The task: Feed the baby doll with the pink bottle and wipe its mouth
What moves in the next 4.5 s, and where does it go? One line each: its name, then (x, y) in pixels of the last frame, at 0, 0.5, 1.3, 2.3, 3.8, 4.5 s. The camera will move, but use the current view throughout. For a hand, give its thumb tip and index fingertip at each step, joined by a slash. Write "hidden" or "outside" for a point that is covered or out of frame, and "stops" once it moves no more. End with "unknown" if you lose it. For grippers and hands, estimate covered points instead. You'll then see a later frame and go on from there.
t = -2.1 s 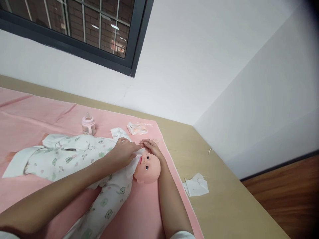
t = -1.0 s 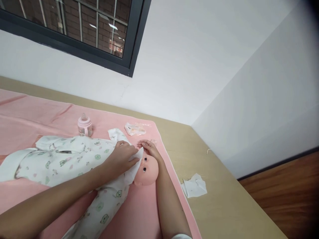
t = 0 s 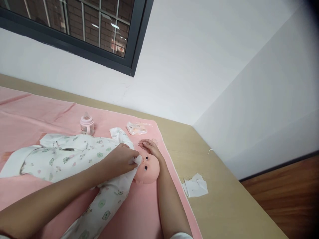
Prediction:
white wiping tissue: (131, 171) (128, 172) (127, 169) (131, 167) (70, 131) (125, 121)
left hand: (132, 160)/(128, 162) (131, 158)/(129, 161) (133, 153)/(138, 156) (134, 156)/(133, 161) (118, 126)/(120, 124) (80, 127)/(84, 117)
right hand: (144, 143)/(142, 141) (144, 143)/(143, 141) (143, 143)/(142, 141) (143, 143)/(142, 141) (134, 133)/(135, 135) (146, 121)/(143, 118)

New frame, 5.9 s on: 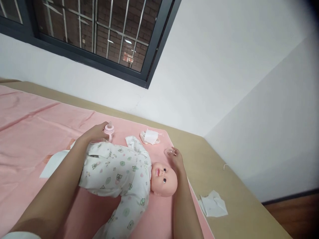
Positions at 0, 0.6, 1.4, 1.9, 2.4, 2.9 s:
pink baby bottle: (109, 132) (124, 132) (138, 148) (138, 149) stops
clear bottle cap: (169, 153) (174, 141) (155, 147) (152, 148) (150, 149) (149, 150)
left hand: (107, 136)/(110, 128) (121, 138)/(130, 128) (132, 154)/(147, 141) (134, 155)/(147, 141) (131, 154)/(142, 143) (131, 154)/(139, 146)
right hand: (169, 152)/(171, 147) (175, 141)/(175, 135) (152, 153)/(154, 138) (147, 151)/(150, 138) (144, 154)/(148, 140) (143, 156)/(147, 141)

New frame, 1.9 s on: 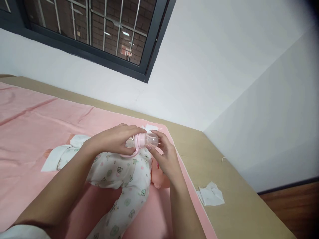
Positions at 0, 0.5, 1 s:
left hand: (134, 147)/(147, 134) (131, 147)/(142, 136) (131, 147)/(138, 139)

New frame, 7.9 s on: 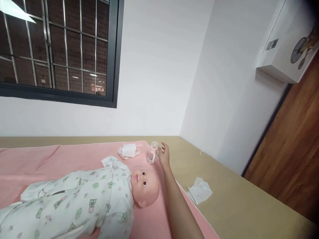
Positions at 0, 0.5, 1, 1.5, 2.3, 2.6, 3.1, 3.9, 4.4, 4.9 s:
pink baby bottle: (153, 153) (154, 155) (143, 147) (118, 155) (113, 158) (115, 156) (91, 144) (77, 157) (76, 158) hidden
clear bottle cap: (155, 146) (156, 148) (152, 141) (128, 148) (123, 150) (125, 149) (151, 147) (151, 159) stops
right hand: (160, 147)/(161, 143) (155, 150)/(156, 143) (148, 143)/(151, 135) (119, 150)/(125, 141) (117, 151)/(121, 143) (120, 148)/(124, 140) (148, 148)/(150, 142) (148, 157)/(151, 153) (149, 157)/(151, 154) (149, 156)/(146, 157)

